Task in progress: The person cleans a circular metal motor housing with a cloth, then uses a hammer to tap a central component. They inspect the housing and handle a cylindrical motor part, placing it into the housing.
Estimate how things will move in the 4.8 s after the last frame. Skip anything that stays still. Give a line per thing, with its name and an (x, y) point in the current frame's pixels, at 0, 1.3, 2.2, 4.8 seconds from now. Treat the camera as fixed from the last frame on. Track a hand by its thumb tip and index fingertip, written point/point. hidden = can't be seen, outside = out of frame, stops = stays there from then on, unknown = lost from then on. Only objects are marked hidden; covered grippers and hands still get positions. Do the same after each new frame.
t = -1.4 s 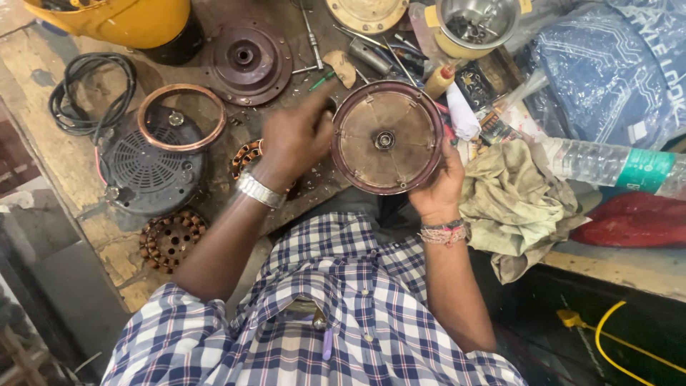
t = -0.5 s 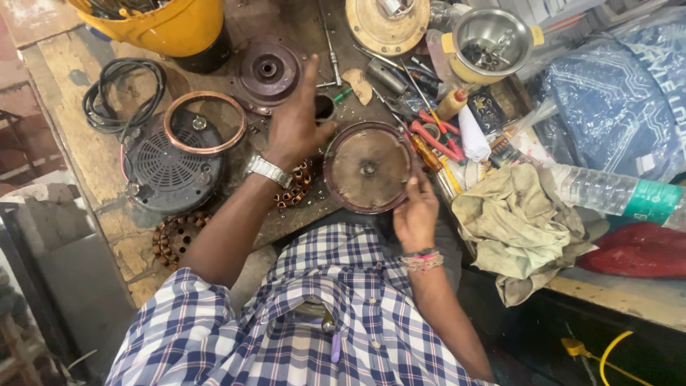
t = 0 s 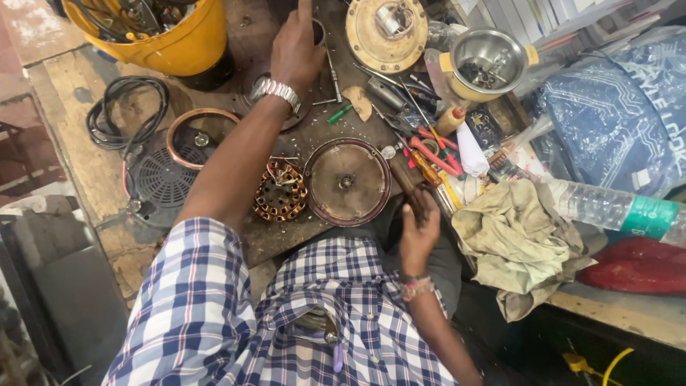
short dark metal pipe: (315, 35) (297, 40) stops
stained beige cloth: (517, 242) (516, 238) (500, 247) (532, 231)
left hand: (314, 47)/(304, 0) (393, 213)/(393, 171) (439, 300)/(446, 285) unknown
right hand: (406, 206)/(422, 192) (526, 261)/(536, 253) (471, 239)/(470, 243) (491, 211)/(495, 221)

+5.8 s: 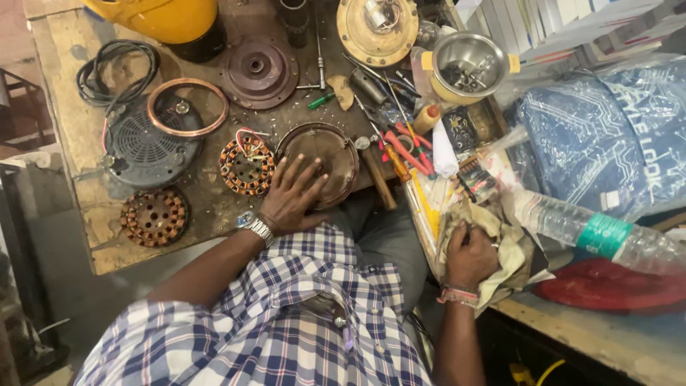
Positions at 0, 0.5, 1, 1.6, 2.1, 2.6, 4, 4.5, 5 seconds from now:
stained beige cloth: (491, 249) (495, 247) (488, 262) (481, 258) (479, 269) stops
left hand: (326, 219)/(324, 174) (320, 222)/(313, 176) (315, 230)/(311, 183) (311, 226)/(309, 185) (306, 227)/(307, 190) (308, 230)/(312, 192) (313, 235)/(316, 200) (314, 216)/(320, 203) (316, 213)/(323, 200)
right hand: (463, 222)/(468, 237) (464, 224)/(468, 241) (461, 237)/(464, 252) (452, 233)/(457, 243) (371, 82)/(377, 71) outside outside outside outside

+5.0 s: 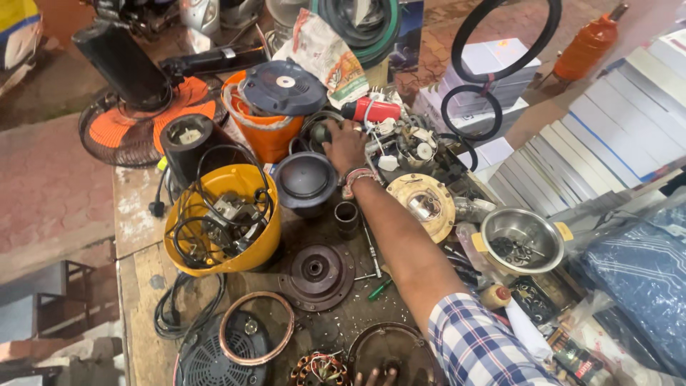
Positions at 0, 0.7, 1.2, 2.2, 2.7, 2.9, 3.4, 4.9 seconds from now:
small green grease jar: (322, 132) (369, 229) (372, 346) (368, 332) (354, 312) (357, 309) (373, 315) (374, 315)
small grey-green jar lid: hidden hidden (369, 325) (384, 295) (391, 282) stops
left hand: outside/(393, 372) outside/(383, 380) (377, 373)/(356, 330) (341, 325)/(352, 316) (333, 295)/(349, 298) (337, 293)/(352, 294) (357, 297)/(375, 292) (366, 293)/(367, 306)
right hand: (324, 146)/(326, 122) (371, 252)/(390, 231) (384, 385)/(393, 343) (385, 362)/(396, 308) (425, 294)/(423, 270) (428, 326)/(408, 305) (392, 336)/(382, 339) (390, 328)/(385, 330)

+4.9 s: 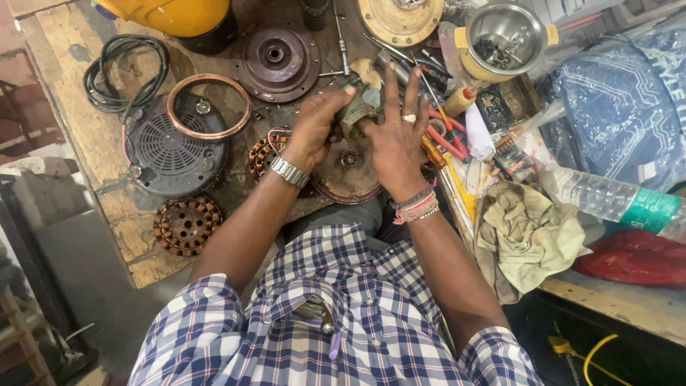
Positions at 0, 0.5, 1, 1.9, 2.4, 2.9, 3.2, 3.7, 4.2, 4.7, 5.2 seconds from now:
round maroon-rimmed motor housing: (349, 160) (349, 160) (349, 160) (349, 160) (361, 157) (395, 182) (394, 188) (382, 129) (381, 124) stops
small green grease jar: (355, 117) (354, 119) (351, 108) (339, 117) (336, 112) (378, 148) (375, 158) (355, 105) (351, 99) (356, 98) (357, 95)
left hand: (349, 90)/(348, 107) (349, 93)/(349, 109) (344, 81)/(346, 100) (322, 94)/(331, 104) (319, 89)/(329, 97) (373, 128)/(376, 135) (368, 140)/(369, 148) (341, 82)/(347, 89) (336, 80)/(342, 85) (339, 78)/(347, 85) (340, 75)/(348, 84)
right hand: (370, 132)/(364, 135) (373, 133)/(368, 136) (373, 138)/(369, 131) (382, 167)/(371, 147) (369, 198)/(375, 160) (410, 175)/(412, 144) (423, 213)/(456, 195) (413, 145)/(415, 114) (401, 133)/(400, 120) (400, 138)/(390, 121) (395, 140)/(385, 115)

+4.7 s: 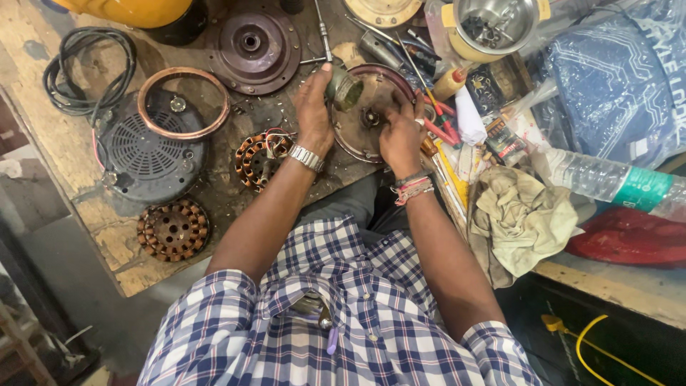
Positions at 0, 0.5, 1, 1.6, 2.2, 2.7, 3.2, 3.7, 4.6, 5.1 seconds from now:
round maroon-rimmed motor housing: (371, 115) (371, 115) (371, 115) (371, 115) (371, 115) (371, 115) (370, 116) (356, 104) stops
small green grease jar: (343, 89) (345, 86) (345, 86) (341, 86) (340, 87) (340, 87) (330, 82) (316, 74) (348, 97) (349, 102)
left hand: (325, 68)/(333, 75) (326, 66)/(334, 74) (328, 66)/(335, 72) (324, 67)/(331, 71) (322, 66)/(329, 74) (320, 68)/(328, 73) (306, 67)/(320, 66) (290, 65)/(306, 57) (330, 67)/(349, 71) (336, 71)/(351, 74)
right hand: (391, 129)/(379, 111) (386, 131)/(375, 105) (392, 139)/(375, 109) (389, 133)/(384, 110) (388, 135)/(376, 99) (386, 141)/(369, 112) (395, 135)/(381, 109) (391, 131)/(375, 103) (357, 120)/(349, 113) (362, 126)/(348, 122)

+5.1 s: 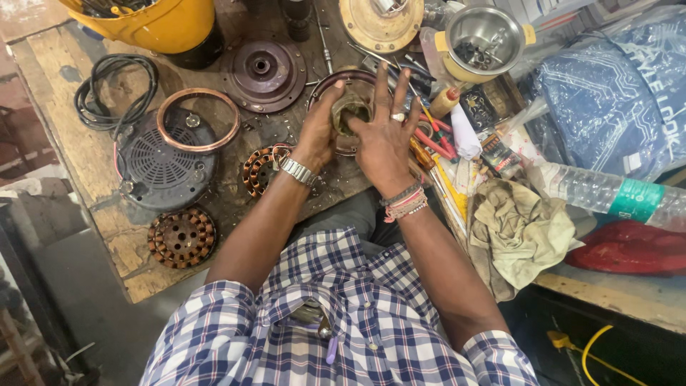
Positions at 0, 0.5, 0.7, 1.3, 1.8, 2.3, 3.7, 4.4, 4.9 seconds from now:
round maroon-rimmed motor housing: (352, 113) (352, 113) (352, 113) (352, 113) (352, 113) (352, 113) (352, 113) (344, 113) (322, 110)
small green grease jar: (349, 113) (349, 118) (346, 116) (347, 115) (349, 111) (345, 109) (350, 115) (326, 92) (310, 85)
left hand: (337, 84)/(351, 88) (336, 91)/(351, 98) (332, 88)/(348, 93) (332, 87)/(351, 91) (330, 86)/(350, 88) (327, 84)/(347, 87) (334, 85)/(354, 88) (300, 72)/(310, 84) (283, 72)/(291, 81)
right hand: (361, 134)/(348, 130) (360, 125)/(355, 123) (364, 128)/(358, 127) (358, 147)/(350, 136) (356, 145)/(347, 122) (362, 155)/(350, 117) (361, 147)/(348, 124) (374, 137)/(381, 111) (361, 124)/(393, 83)

